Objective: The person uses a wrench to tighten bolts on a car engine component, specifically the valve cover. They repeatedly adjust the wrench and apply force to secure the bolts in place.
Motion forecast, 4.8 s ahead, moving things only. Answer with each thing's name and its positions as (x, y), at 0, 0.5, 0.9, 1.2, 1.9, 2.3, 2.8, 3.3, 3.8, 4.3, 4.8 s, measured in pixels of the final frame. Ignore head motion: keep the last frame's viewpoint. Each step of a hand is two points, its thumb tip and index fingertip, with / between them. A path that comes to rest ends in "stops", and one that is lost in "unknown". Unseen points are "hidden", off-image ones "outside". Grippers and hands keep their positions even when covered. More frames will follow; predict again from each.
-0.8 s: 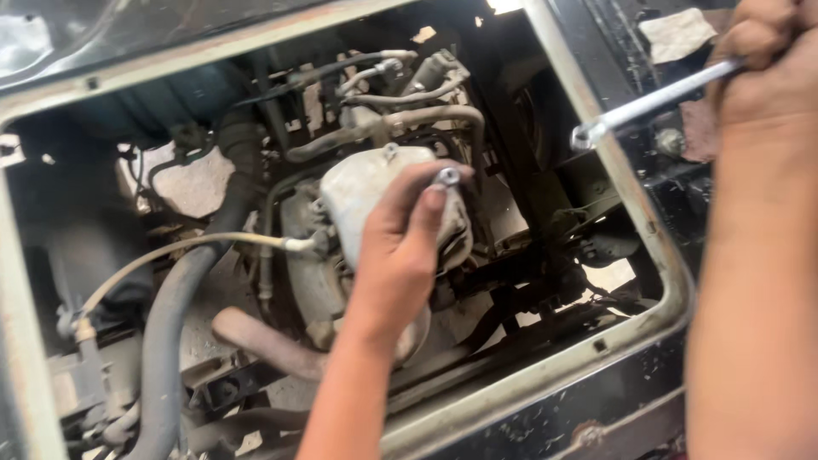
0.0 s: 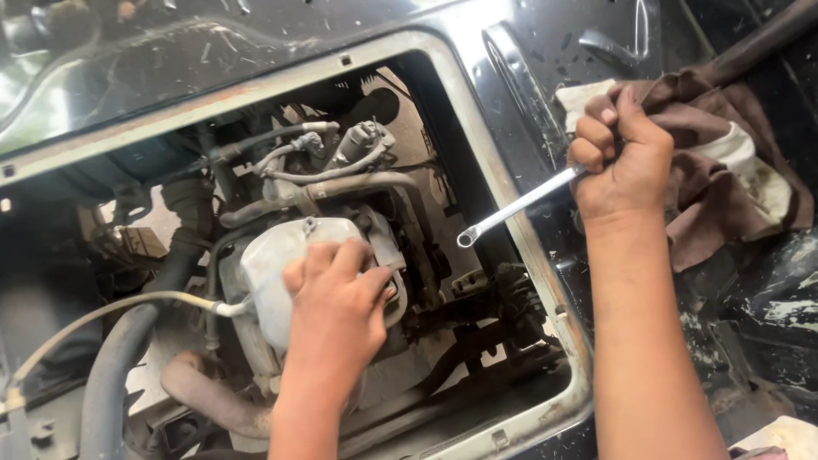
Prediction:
silver ring wrench: (552, 185) (547, 182) (537, 181) (539, 177) (533, 175) (533, 175) (526, 174) (517, 173) (516, 171) (521, 169) (523, 170)
left hand: (391, 296)/(392, 276) (387, 304)/(381, 294) (385, 302)/(383, 287) (386, 303)/(383, 286) (385, 299)/(380, 288) (388, 298)/(383, 286) (374, 296)/(384, 287) (374, 316)/(370, 304) (389, 271)/(364, 301) (374, 303)/(382, 278) (370, 277)/(360, 284)
right hand: (630, 88)/(618, 97) (628, 81)/(618, 92) (617, 83)/(611, 94) (614, 80)/(605, 91) (614, 76)/(603, 90) (613, 75)/(603, 89) (605, 72)/(597, 84) (591, 71)/(581, 85) (589, 70)/(577, 84) (594, 68)/(582, 80) (596, 62)/(586, 76)

